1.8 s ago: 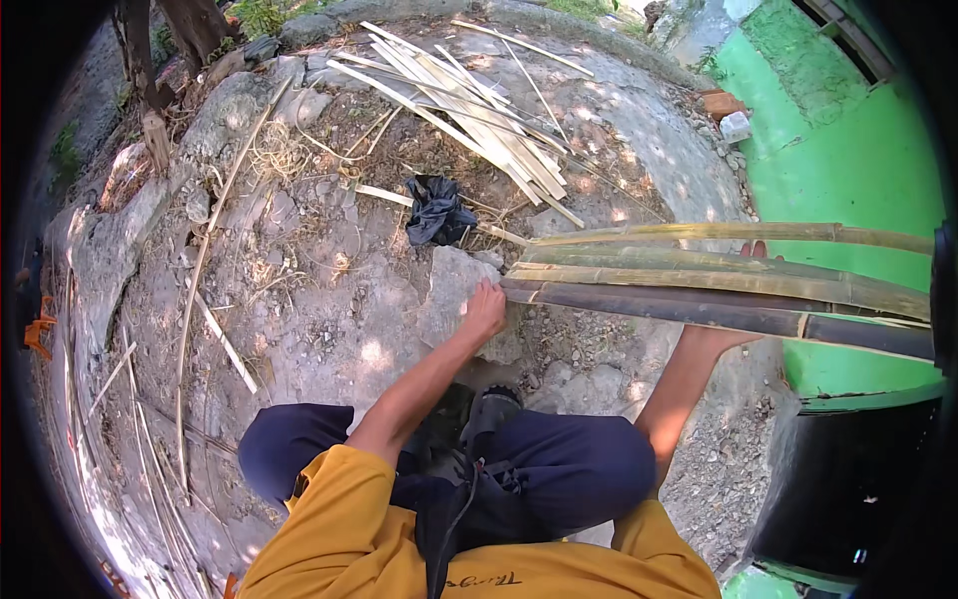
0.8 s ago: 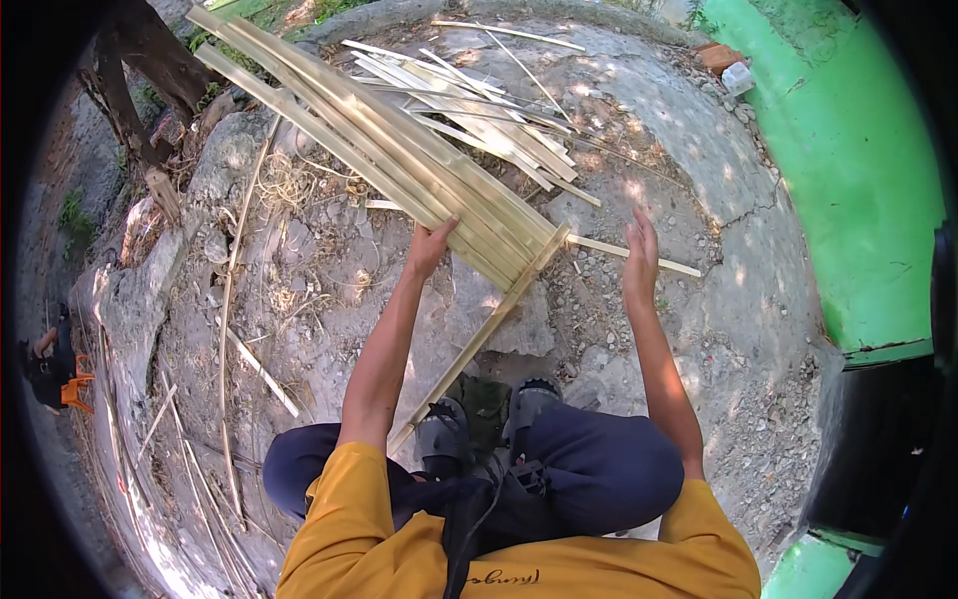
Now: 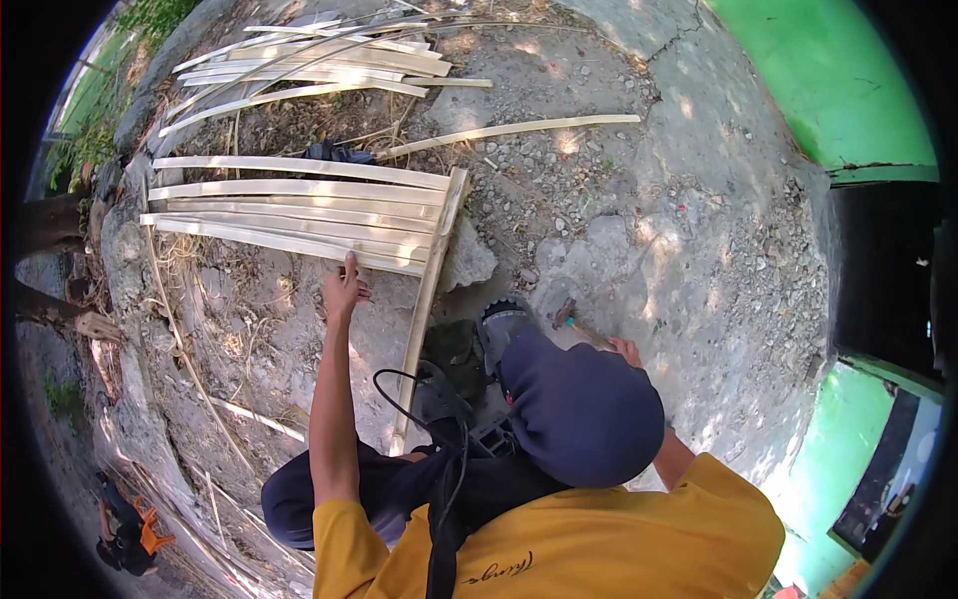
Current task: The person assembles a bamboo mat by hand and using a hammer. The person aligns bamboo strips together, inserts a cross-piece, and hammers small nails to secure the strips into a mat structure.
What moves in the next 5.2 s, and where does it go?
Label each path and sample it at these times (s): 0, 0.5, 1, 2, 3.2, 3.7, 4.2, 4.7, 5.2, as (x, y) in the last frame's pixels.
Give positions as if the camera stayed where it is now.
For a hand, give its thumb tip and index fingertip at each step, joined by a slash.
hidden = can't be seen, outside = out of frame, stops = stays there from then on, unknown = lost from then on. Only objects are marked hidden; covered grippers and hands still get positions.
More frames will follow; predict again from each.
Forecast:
hammer with teal grip: (593, 335) (589, 319) (482, 295) (483, 287) (476, 278) (480, 291) (481, 302) (484, 291) (503, 270)
left hand: (352, 248)/(357, 270) (377, 250)/(378, 261) (440, 297)/(416, 291) (433, 301)/(425, 294) (447, 285)/(405, 261) stops
right hand: (601, 358)/(611, 335) (616, 338)/(623, 329) (506, 301)/(508, 289) (506, 296)/(500, 280) (499, 288)/(492, 271) (501, 300)/(488, 283) (504, 302)/(490, 287) (502, 294)/(493, 278) (520, 279)/(513, 264)

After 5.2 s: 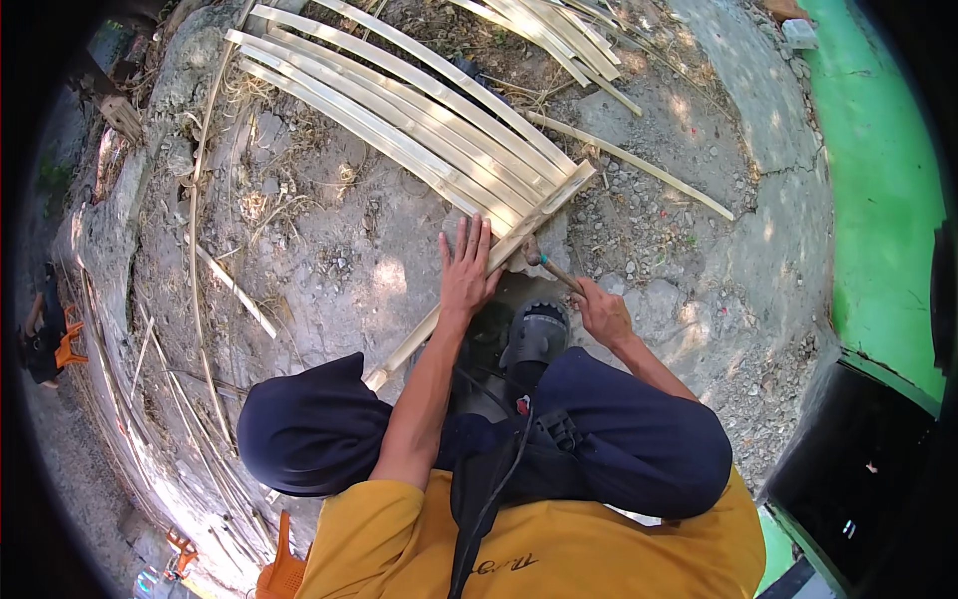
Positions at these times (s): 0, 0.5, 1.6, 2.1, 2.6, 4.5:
bamboo mat with cross-piece: (420, 123) (422, 127) (430, 126) (426, 126) (422, 126) (404, 105)
hammer with teal grip: (566, 279) (570, 273) (556, 255) (566, 261) (541, 263) (645, 333)
right hand: (576, 295)/(577, 278) (591, 275)/(591, 261) (576, 266)/(581, 258) (567, 267)/(574, 260) (552, 274)/(560, 272) (632, 336)/(640, 335)

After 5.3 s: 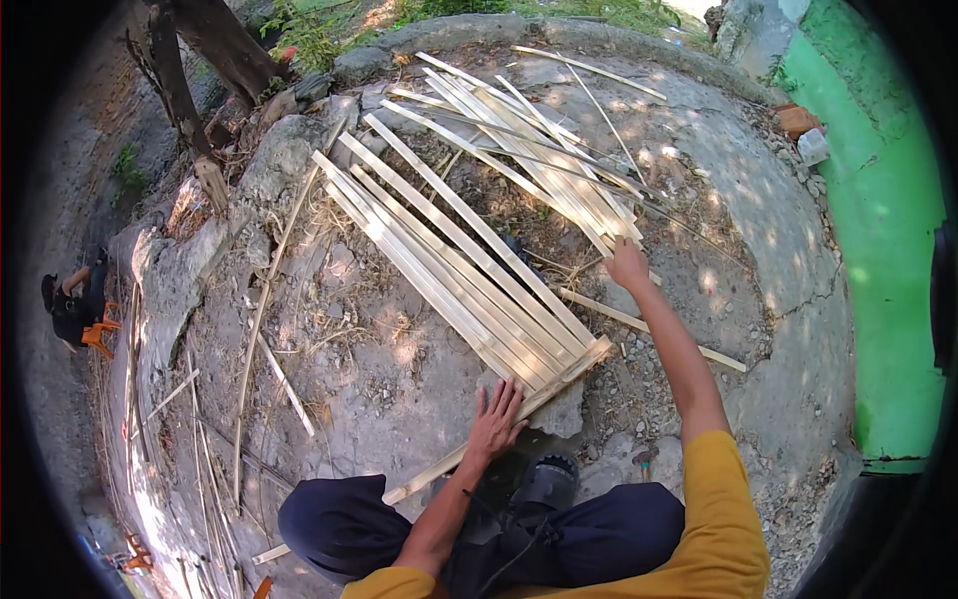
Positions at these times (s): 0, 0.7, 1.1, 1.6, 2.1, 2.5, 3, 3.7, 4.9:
long flat bamboo strip: (551, 168) (547, 180) (541, 300) (431, 325) (431, 314) (426, 310) (432, 308) (427, 310) (634, 297)
left hand: (526, 419)/(520, 383) (525, 416)/(517, 382) (478, 344)/(510, 341) (431, 308)/(431, 303) (430, 298)/(422, 296) (433, 299)/(423, 297) (435, 299)/(432, 302) (445, 305)/(443, 305) (530, 375)/(515, 380)
right hand: (610, 257)/(619, 241) (632, 246)/(621, 259) (686, 445)/(669, 454) (529, 417)/(533, 406) (529, 409)/(541, 403) (527, 411)/(538, 398) (529, 411)/(537, 402) (532, 413)/(538, 402) (712, 433)/(704, 425)

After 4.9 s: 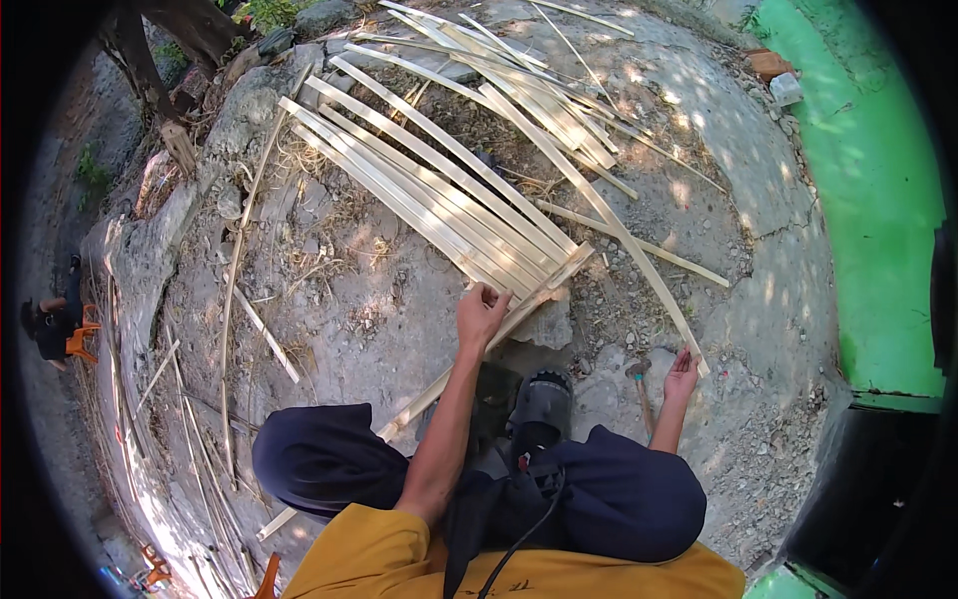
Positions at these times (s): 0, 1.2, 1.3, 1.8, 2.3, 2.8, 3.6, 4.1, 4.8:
bamboo mat with cross-piece: (434, 183) (434, 183) (434, 183) (426, 184) (408, 178) (422, 174) (405, 176) (423, 182) (389, 127)
long flat bamboo strip: (608, 214) (563, 175) stops
left hand: (511, 288)/(495, 296) (414, 320)/(399, 306) (410, 371)/(397, 353) (413, 415)/(405, 402) (426, 420)/(413, 410) (432, 415)/(424, 407) (428, 430)/(424, 425) (390, 280)/(396, 282) (380, 134)/(364, 124)
right hand: (699, 350)/(689, 342) (488, 338)/(472, 329) (487, 345)/(475, 338) (474, 342)/(456, 328) (415, 263)/(400, 257) (444, 124)/(473, 128) (412, 150)/(421, 155) (423, 143)/(428, 155) (395, 99)/(385, 92)

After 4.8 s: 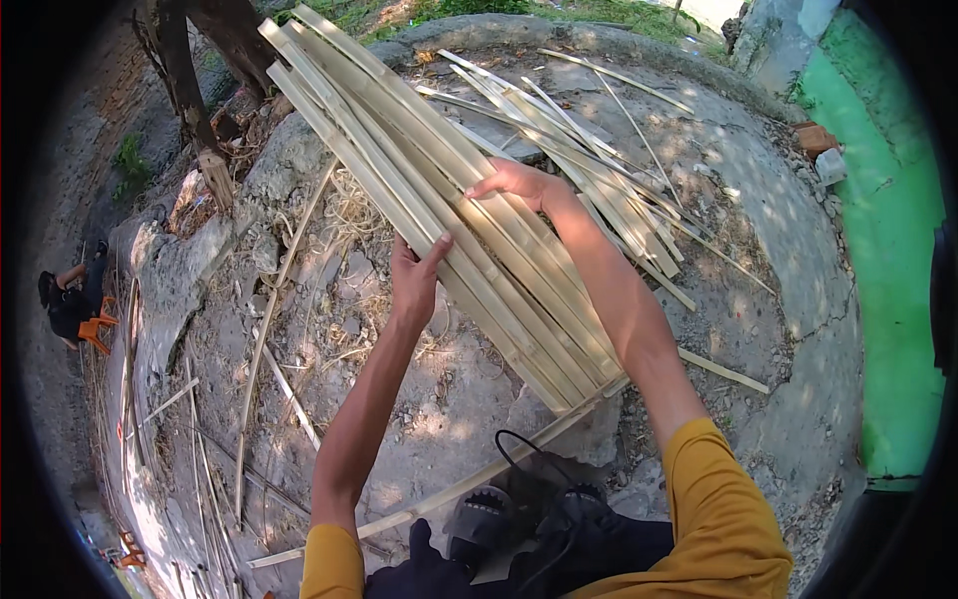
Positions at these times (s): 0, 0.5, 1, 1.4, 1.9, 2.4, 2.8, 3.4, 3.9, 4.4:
bamboo mat with cross-piece: (457, 217) (471, 103) (800, 337) (679, 427) (622, 437) (604, 411) (602, 406) (656, 425) (647, 430) (647, 430)
long flat bamboo strip: (599, 225) (599, 225) (599, 225) (599, 225) (599, 225) (667, 340) (697, 362) (618, 472) (639, 480) (625, 469)
left hand: (449, 232)/(430, 213) (494, 201)/(462, 157) (642, 360)/(697, 327) (626, 427)/(659, 416) (588, 476)/(608, 471) (423, 397)/(428, 370) (433, 398)/(424, 369) (504, 397)/(500, 382) (503, 367)/(497, 339) (528, 348)/(531, 328)
right hand: (468, 192)/(455, 175) (500, 94)/(490, 70) (774, 331)/(754, 301) (709, 456)/(698, 436) (613, 543)/(606, 535) (694, 406)/(703, 396) (710, 420)/(716, 413) (654, 534)/(665, 524) (665, 537)/(681, 530) (654, 552)/(669, 546)

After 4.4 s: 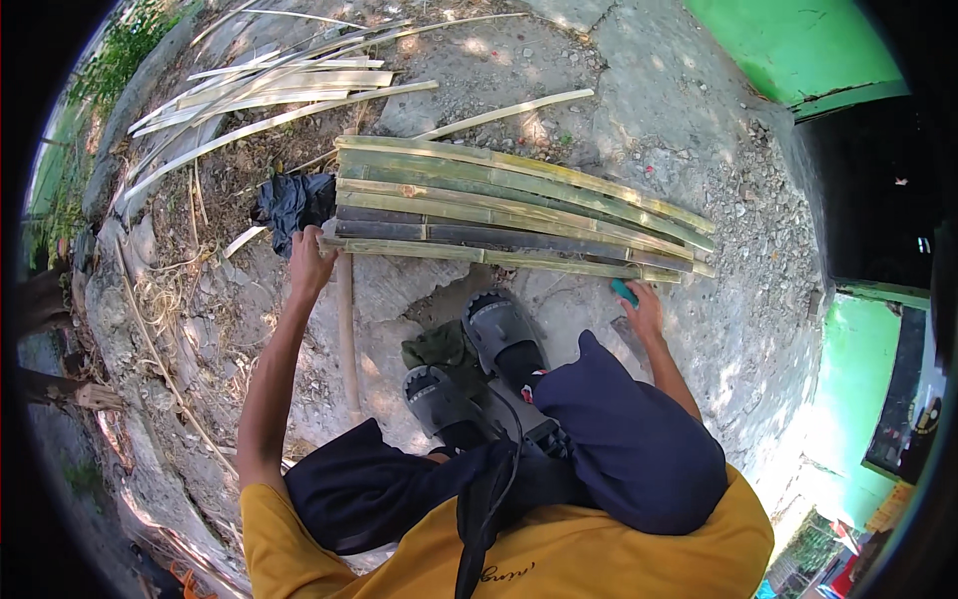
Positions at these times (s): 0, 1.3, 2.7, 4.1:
long flat bamboo strip: (501, 258) (470, 250) (494, 252) (500, 257)
left hand: (337, 246)/(323, 232) (281, 207)/(281, 212) (300, 197)/(299, 196) (305, 193)/(307, 191)
right hand: (626, 299)/(633, 283) (579, 267)/(571, 264) (555, 272)/(559, 256) (555, 270)/(560, 256)

